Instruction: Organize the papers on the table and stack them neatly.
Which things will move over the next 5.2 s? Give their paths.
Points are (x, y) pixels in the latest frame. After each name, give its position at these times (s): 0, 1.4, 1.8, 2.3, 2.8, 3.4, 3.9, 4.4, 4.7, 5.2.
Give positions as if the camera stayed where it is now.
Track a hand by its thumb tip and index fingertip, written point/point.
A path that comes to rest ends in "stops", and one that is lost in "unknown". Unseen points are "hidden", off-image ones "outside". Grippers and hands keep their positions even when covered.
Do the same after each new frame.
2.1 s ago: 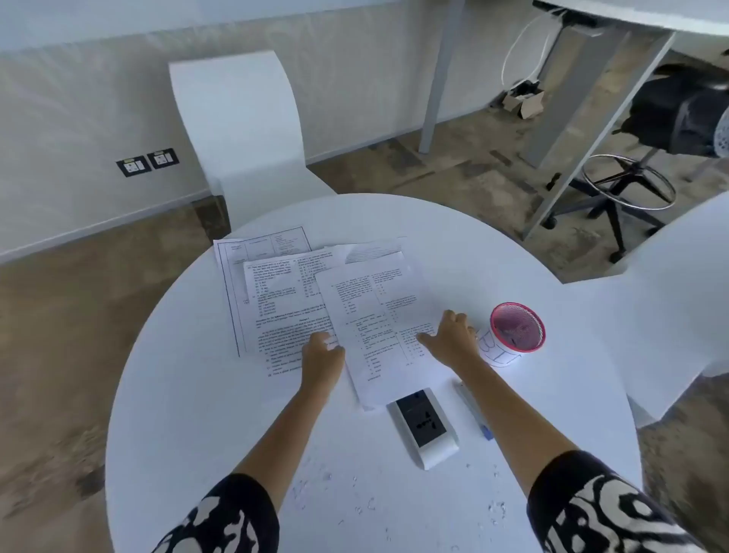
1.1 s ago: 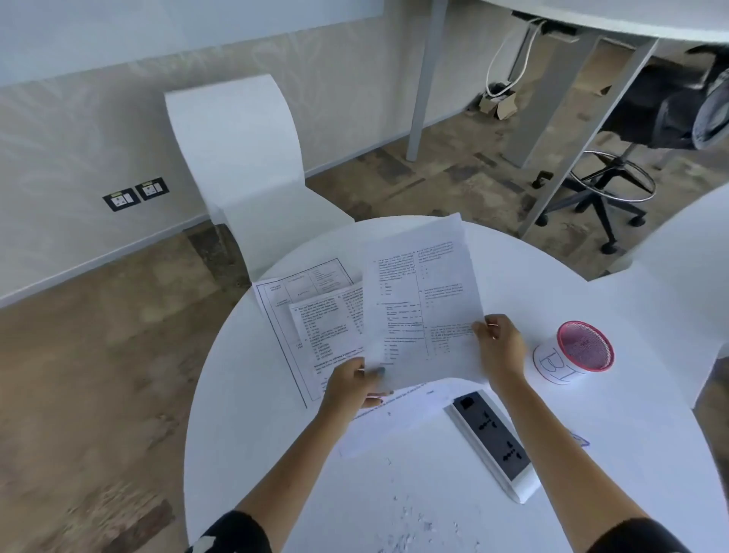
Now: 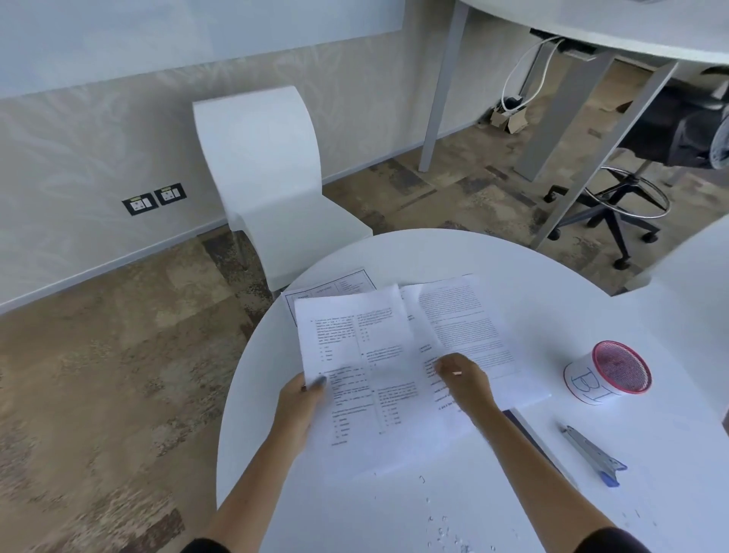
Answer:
two-column question sheet: (367, 379) (346, 381) (345, 362) hidden hidden hidden hidden hidden hidden hidden
question sheet with passage: (433, 365) (454, 313) (450, 295) (401, 329) (392, 347) (383, 380) (381, 378) (383, 383) (333, 354) (335, 313)
sheet with dense paragraphs: (469, 331) (469, 331) (469, 331) (469, 331) (469, 331) (463, 342) (467, 345) (468, 259) (395, 355) (389, 363)
left hand: (327, 380)/(329, 371) (298, 368)/(303, 362) (319, 349)/(323, 343) (340, 356)/(357, 341) (342, 317)/(352, 317) (345, 357)/(345, 351) (342, 358)/(347, 353) (341, 356)/(347, 351) (325, 340)/(336, 344) (344, 356)/(342, 347)
right hand: (438, 369)/(436, 367) (509, 315)/(513, 328) (506, 309)/(509, 329) (448, 339)/(449, 350) (435, 339)/(450, 331) (484, 350)/(509, 338) (503, 345)/(512, 351) (525, 286)/(521, 288) (450, 361)/(451, 372) (428, 371)/(441, 366)

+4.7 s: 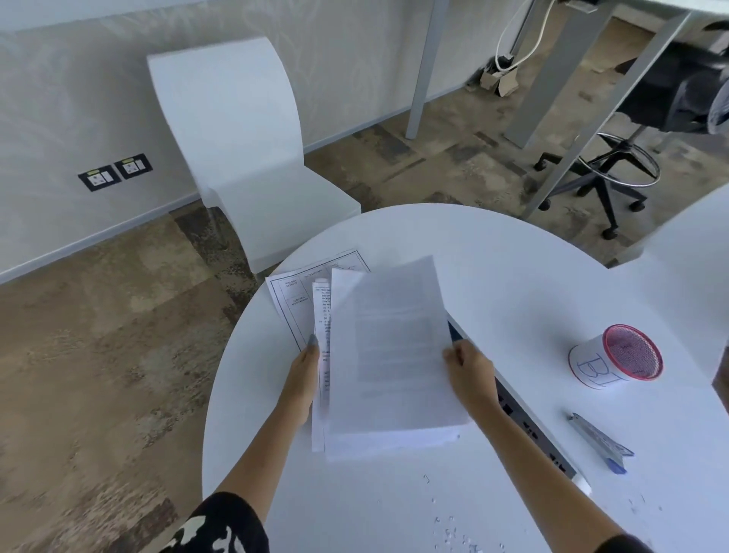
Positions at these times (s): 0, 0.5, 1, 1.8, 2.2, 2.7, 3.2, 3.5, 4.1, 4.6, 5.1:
question sheet with passage: (323, 342) (324, 299) hidden hidden hidden hidden hidden hidden hidden hidden hidden
sheet with dense paragraphs: (393, 348) (386, 357) (403, 348) (432, 360) (449, 347) (528, 307) (679, 272) (575, 285) (569, 344) (487, 340) (375, 331)
sheet with printed table: (298, 301) (298, 301) (312, 309) (335, 326) (334, 308) (331, 245) (382, 284) (395, 311) (443, 245) hidden hidden
left hand: (315, 334)/(327, 337) (337, 351)/(334, 340) (314, 344)/(306, 343) (326, 350)/(299, 341) (295, 317)/(296, 318) (273, 263)/(279, 260) (317, 294)/(323, 311) (369, 315)/(374, 317) (433, 295)/(486, 317) (444, 337)/(436, 308) (345, 350)/(326, 334)
right hand: (452, 352)/(454, 365) (428, 364)/(442, 357) (438, 353)/(435, 345) (466, 369)/(466, 363) (484, 360)/(483, 354) (577, 345)/(574, 340) (710, 345)/(708, 356) (638, 323)/(633, 319) (633, 348)/(613, 330) (539, 349)/(537, 326) (403, 358)/(406, 338)

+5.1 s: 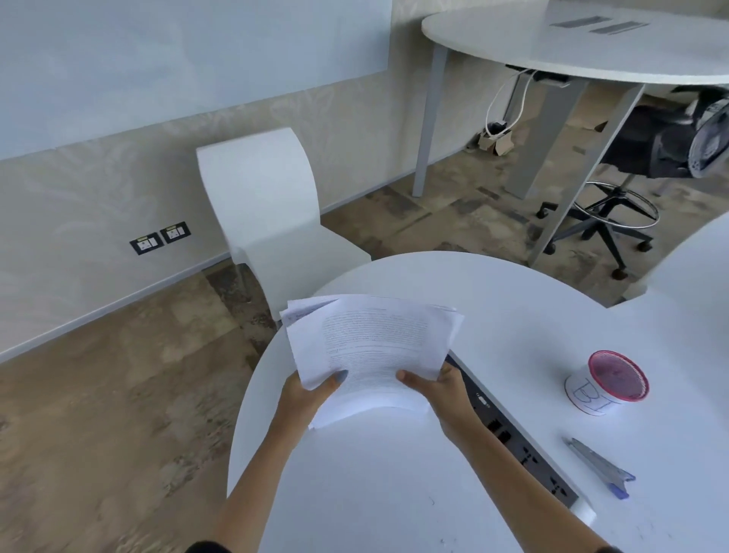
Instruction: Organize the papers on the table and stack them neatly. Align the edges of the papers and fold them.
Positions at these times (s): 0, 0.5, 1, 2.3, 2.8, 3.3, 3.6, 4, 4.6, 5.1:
sheet with dense paragraphs: (374, 353) (372, 345) (398, 345) (563, 366) outside outside outside outside outside outside
left hand: (348, 368)/(334, 358) (346, 372)/(340, 358) (364, 326)/(368, 319) (572, 246)/(573, 317) outside outside outside outside outside outside
right hand: (398, 377)/(401, 360) (392, 371)/(396, 355) (429, 346)/(426, 338) (695, 307)/outside outside outside outside outside outside outside

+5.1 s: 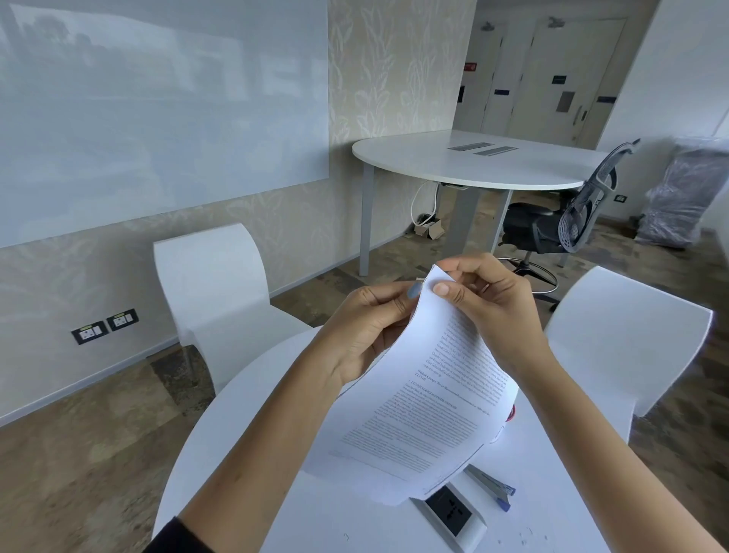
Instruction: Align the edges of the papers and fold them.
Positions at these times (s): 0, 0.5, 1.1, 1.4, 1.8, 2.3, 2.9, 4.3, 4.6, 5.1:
sheet with dense paragraphs: (421, 397) (422, 403) (419, 424) (419, 415) (417, 400) (411, 416) (408, 388) (408, 407) (419, 394) (401, 423)
left hand: (427, 292)/(442, 291) (420, 287)/(432, 302) (416, 292)/(434, 302) (413, 289)/(432, 299) (412, 292)/(430, 301) (414, 296)/(426, 300) (418, 298)/(427, 289) (413, 302)/(421, 302) (410, 293)/(423, 295) (411, 302)/(420, 303)
right hand: (434, 287)/(437, 264) (426, 312)/(436, 264) (425, 308)/(431, 275) (422, 307)/(429, 278) (422, 308)/(429, 282) (420, 315)/(427, 297) (428, 304)/(436, 299) (420, 307)/(416, 285) (422, 303)/(425, 292) (418, 310)/(420, 297)

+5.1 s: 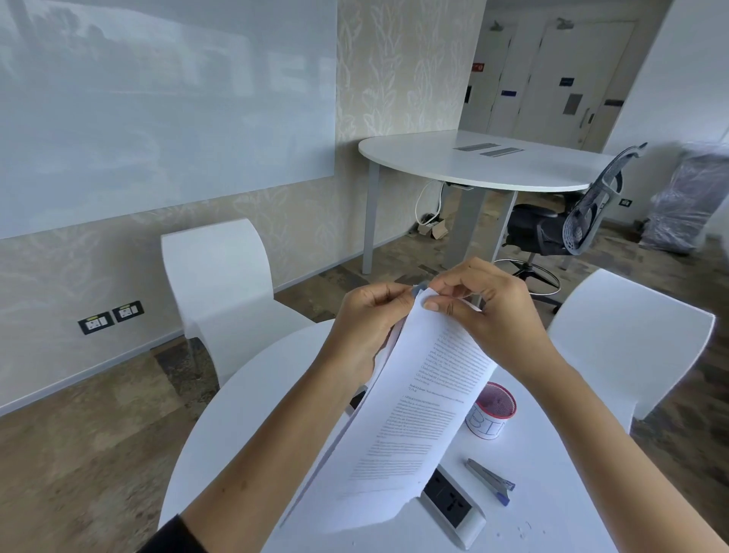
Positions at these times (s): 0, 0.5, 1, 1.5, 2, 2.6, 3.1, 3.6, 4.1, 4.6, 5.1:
sheet with dense paragraphs: (408, 410) (412, 389) (422, 373) (425, 378) (423, 369) (422, 372) (413, 384) (415, 381) (413, 386) (416, 379) (411, 395)
left hand: (420, 295)/(428, 296) (412, 285)/(412, 288) (411, 277)/(406, 267) (413, 272)/(414, 264) (414, 271)/(420, 260) (426, 269)/(431, 258) (422, 281)/(433, 270) (421, 280)/(435, 266) (420, 282)/(431, 267) (419, 288)/(433, 259) (432, 284)/(431, 249)
right hand: (427, 303)/(429, 290) (428, 302)/(430, 297) (429, 294)/(430, 286) (436, 283)/(437, 278) (444, 280)/(443, 274) (444, 281)/(445, 272) (445, 285)/(445, 276) (446, 283)/(450, 277) (446, 287)/(446, 273) (448, 293)/(448, 288) (447, 299)/(445, 293)

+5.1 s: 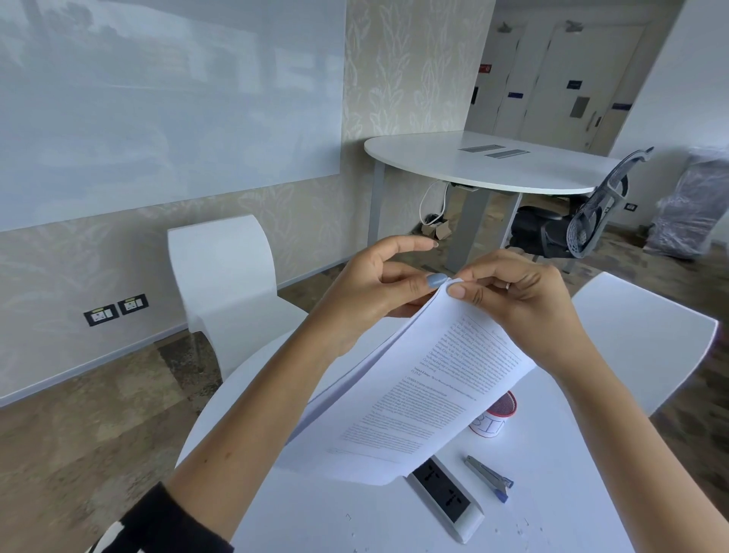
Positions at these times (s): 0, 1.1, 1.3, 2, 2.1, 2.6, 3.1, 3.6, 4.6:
question sheet with passage: hidden hidden hidden hidden (371, 479) (367, 533) stops
sheet with dense paragraphs: (416, 385) (415, 391) (418, 396) (419, 383) (418, 376) (416, 380) (419, 373) (408, 389) (368, 379)
left hand: (438, 279)/(437, 245) (435, 280)/(434, 254) (433, 281)/(435, 255) (437, 280)/(437, 242) (436, 279)/(436, 242) (429, 276)/(435, 239) (426, 276)/(432, 238) (419, 278)/(424, 240) (363, 304)/(365, 315)
right hand: (453, 293)/(451, 287) (447, 294)/(449, 285) (447, 296)/(447, 281) (451, 285)/(450, 271) (450, 285)/(451, 274) (443, 282)/(448, 274) (441, 282)/(439, 267) (431, 283)/(431, 272) (362, 280)/(364, 281)

